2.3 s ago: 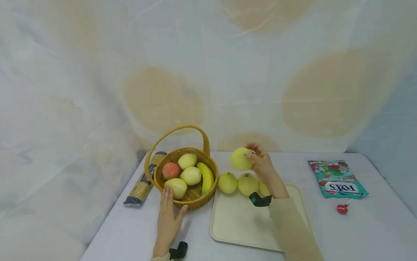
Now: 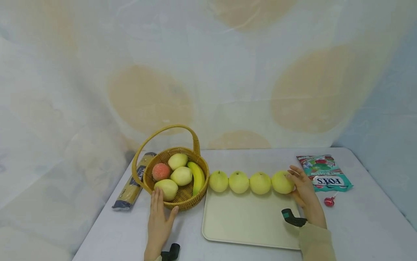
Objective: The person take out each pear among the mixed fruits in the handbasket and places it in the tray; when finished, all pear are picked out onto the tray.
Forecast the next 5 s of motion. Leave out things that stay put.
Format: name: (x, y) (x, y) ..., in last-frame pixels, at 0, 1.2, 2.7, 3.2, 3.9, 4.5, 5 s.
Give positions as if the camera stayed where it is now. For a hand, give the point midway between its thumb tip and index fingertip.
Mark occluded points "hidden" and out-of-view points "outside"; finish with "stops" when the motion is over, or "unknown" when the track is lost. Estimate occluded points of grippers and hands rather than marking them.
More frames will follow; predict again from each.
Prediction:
right hand: (289, 169) (285, 174) (285, 179) (286, 168) (233, 161) (208, 163) (197, 164)

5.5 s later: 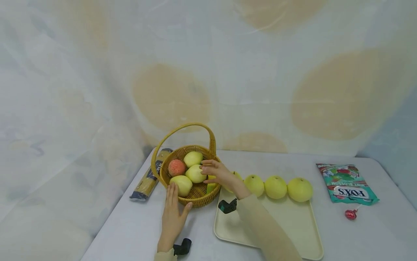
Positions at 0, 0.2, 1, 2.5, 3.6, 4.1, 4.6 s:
yellow-green pear: (180, 186) (180, 186) (180, 186) (189, 190) (191, 183) (201, 183) (212, 184)
right hand: (203, 166) (199, 168) (192, 169) (179, 181) (186, 170) (196, 169) (209, 170)

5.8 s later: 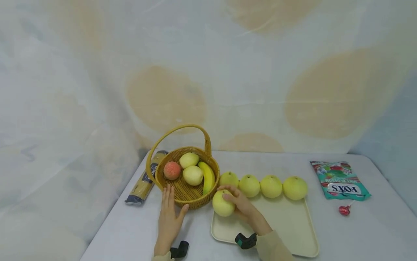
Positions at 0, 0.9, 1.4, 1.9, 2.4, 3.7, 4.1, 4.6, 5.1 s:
yellow-green pear: (193, 175) (193, 175) (193, 175) (193, 175) (193, 175) (193, 175) (193, 175) (191, 175) (186, 185)
right hand: (222, 192) (221, 196) (226, 192) (220, 178) (212, 166) (201, 155) (198, 156) (191, 163) (185, 172)

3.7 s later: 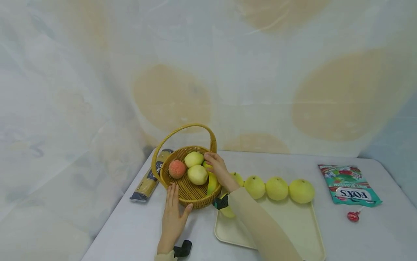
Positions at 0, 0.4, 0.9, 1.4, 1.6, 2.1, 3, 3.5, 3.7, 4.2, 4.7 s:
yellow-green pear: (197, 175) (197, 175) (196, 176) (191, 185) (189, 191) (190, 191) (192, 181) (200, 172) (204, 169) (218, 163) (230, 166)
right hand: (206, 154) (203, 156) (196, 163) (190, 171) (188, 178) (186, 186) (189, 174) (198, 164) (203, 161) (219, 155) (232, 159)

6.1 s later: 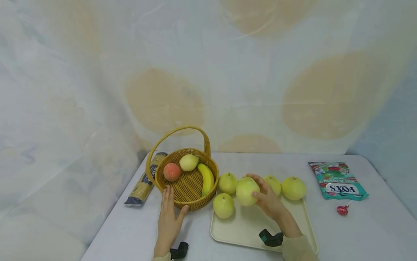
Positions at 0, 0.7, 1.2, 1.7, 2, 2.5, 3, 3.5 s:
yellow-green pear: (248, 191) (246, 206) (244, 209) stops
right hand: (249, 184) (247, 201) (245, 207) (253, 195) (245, 183) (225, 162) (209, 154) (203, 150)

